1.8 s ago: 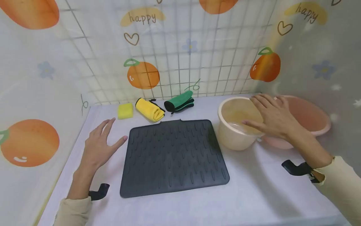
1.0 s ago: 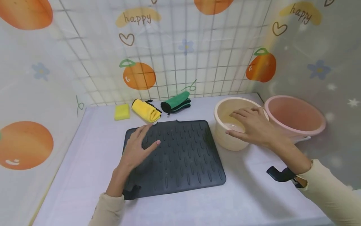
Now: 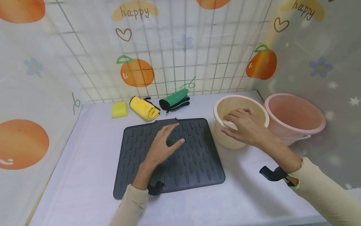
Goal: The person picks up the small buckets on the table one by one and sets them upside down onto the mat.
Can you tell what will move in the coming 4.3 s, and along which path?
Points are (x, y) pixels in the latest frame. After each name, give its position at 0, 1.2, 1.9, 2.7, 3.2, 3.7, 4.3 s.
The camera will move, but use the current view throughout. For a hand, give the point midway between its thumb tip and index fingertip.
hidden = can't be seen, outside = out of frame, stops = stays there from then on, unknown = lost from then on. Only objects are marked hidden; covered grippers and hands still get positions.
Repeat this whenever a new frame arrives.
cream plastic bucket: (236, 122) (224, 119) (217, 114) (207, 119) (188, 119) (164, 123) (144, 125)
left hand: (180, 132) (185, 133) (186, 124) (181, 120) (164, 120) (139, 125) (117, 129)
right hand: (222, 125) (236, 112) (239, 106) (229, 113) (225, 122) (215, 134) (206, 148)

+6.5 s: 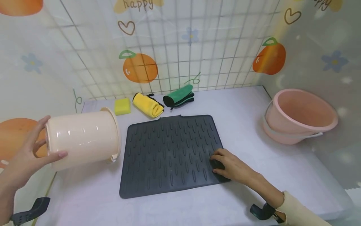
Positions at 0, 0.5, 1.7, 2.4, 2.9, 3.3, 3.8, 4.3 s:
cream plastic bucket: (84, 138) (108, 137) (138, 134) stops
left hand: (56, 136) (83, 130) (135, 116) (150, 119) (163, 121) (192, 150) (197, 164) (195, 172)
right hand: (211, 166) (211, 165) (211, 165) (211, 165) (212, 164) (221, 153) (242, 136) (269, 117)

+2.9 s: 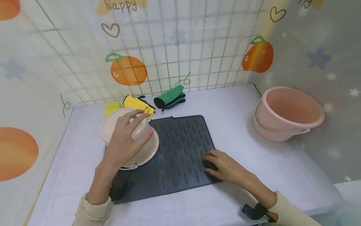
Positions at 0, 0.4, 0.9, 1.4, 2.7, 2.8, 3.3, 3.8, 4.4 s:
pink plastic bucket: (287, 114) (287, 114) (287, 114) (287, 114) (266, 107) (262, 106) (241, 108) (228, 110) (217, 112)
left hand: (151, 124) (181, 152) (188, 166) (186, 174) (186, 174) (186, 174) (186, 174) (186, 174) (183, 156)
right hand: (203, 165) (211, 154) (231, 136) (257, 116) (274, 110) (271, 108) (257, 108) (244, 108) (238, 109)

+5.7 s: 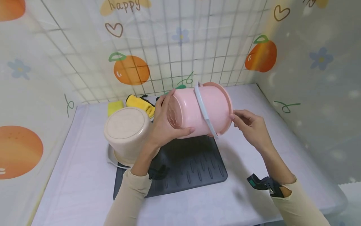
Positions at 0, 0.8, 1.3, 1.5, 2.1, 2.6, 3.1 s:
pink plastic bucket: (201, 111) (195, 111) (193, 113) (191, 113) (188, 120) (187, 123) (185, 125)
left hand: (182, 109) (182, 104) (183, 103) (181, 103) (186, 105) (189, 106) (192, 109)
right hand: (229, 115) (215, 150) (208, 167) stops

